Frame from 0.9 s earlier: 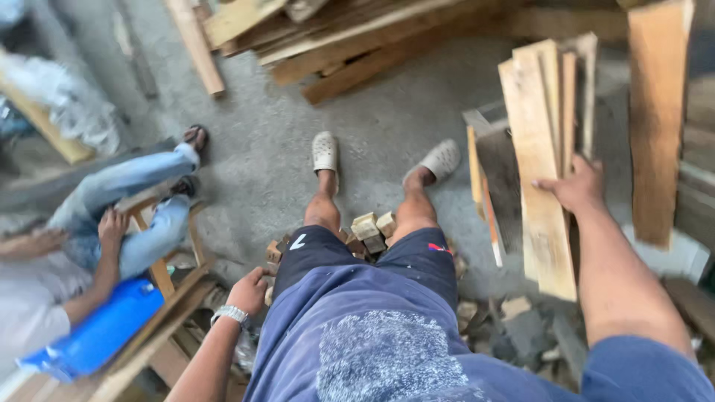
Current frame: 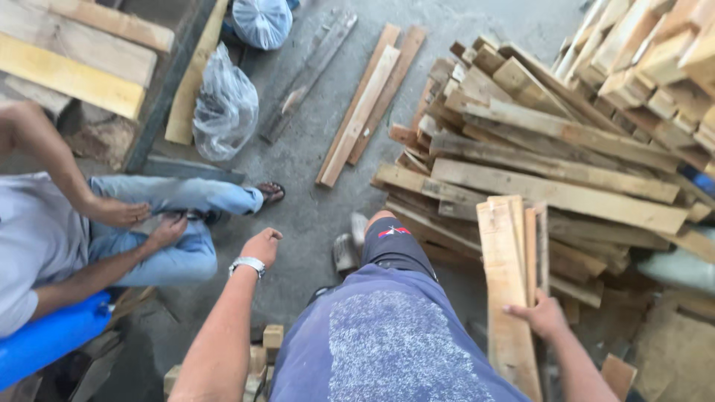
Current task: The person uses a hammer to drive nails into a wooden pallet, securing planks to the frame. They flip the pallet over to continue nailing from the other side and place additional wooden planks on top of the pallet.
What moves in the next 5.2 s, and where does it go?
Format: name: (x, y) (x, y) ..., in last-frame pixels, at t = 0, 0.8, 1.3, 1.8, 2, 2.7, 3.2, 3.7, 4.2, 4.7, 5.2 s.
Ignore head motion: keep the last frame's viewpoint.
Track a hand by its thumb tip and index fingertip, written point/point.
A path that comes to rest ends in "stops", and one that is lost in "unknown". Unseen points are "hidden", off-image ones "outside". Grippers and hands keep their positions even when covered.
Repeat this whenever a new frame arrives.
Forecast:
bundle of wooden planks: (514, 293) outside outside outside outside outside outside outside outside stops
left hand: (275, 240)/(281, 239) outside outside outside outside outside outside outside outside outside outside
right hand: (506, 309)/(525, 296) (511, 2)/(520, 6) outside outside outside outside unknown

